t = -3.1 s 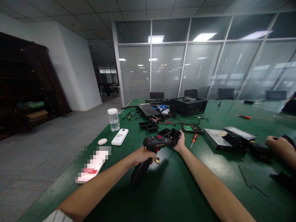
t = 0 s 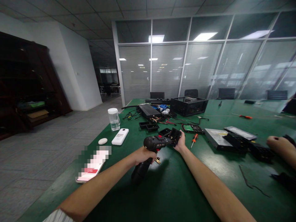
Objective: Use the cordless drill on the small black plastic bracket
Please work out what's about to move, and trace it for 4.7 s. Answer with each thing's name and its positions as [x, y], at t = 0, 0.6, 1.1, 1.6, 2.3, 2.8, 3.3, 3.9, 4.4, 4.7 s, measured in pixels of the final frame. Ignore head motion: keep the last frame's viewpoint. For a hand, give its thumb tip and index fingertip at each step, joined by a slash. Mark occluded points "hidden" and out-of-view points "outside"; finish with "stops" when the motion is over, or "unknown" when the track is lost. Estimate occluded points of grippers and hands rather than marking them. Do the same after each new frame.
black and red cordless drill: [151, 150] [152, 150] [151, 150] [151, 150] [150, 149] [137, 138] [121, 157] [113, 182] [112, 186] [110, 188]
small black plastic bracket: [175, 136] [175, 136] [175, 137] [175, 136] [175, 136] [176, 136] [172, 137] [171, 145] [173, 149] [175, 151]
left hand: [156, 159]/[156, 159] [156, 159]/[157, 159] [156, 159]/[157, 158] [156, 158]/[157, 158] [155, 158]/[157, 158] [146, 145]/[151, 143] [129, 161]/[135, 157] [122, 187]/[129, 183] [122, 194]/[129, 188] [122, 194]/[128, 194]
right hand: [180, 131]/[173, 132] [180, 131]/[173, 132] [180, 131]/[172, 132] [180, 131]/[172, 132] [181, 131]/[173, 131] [184, 132]/[176, 131] [178, 130]/[170, 132] [178, 135]/[177, 137] [164, 148]/[158, 144] unknown

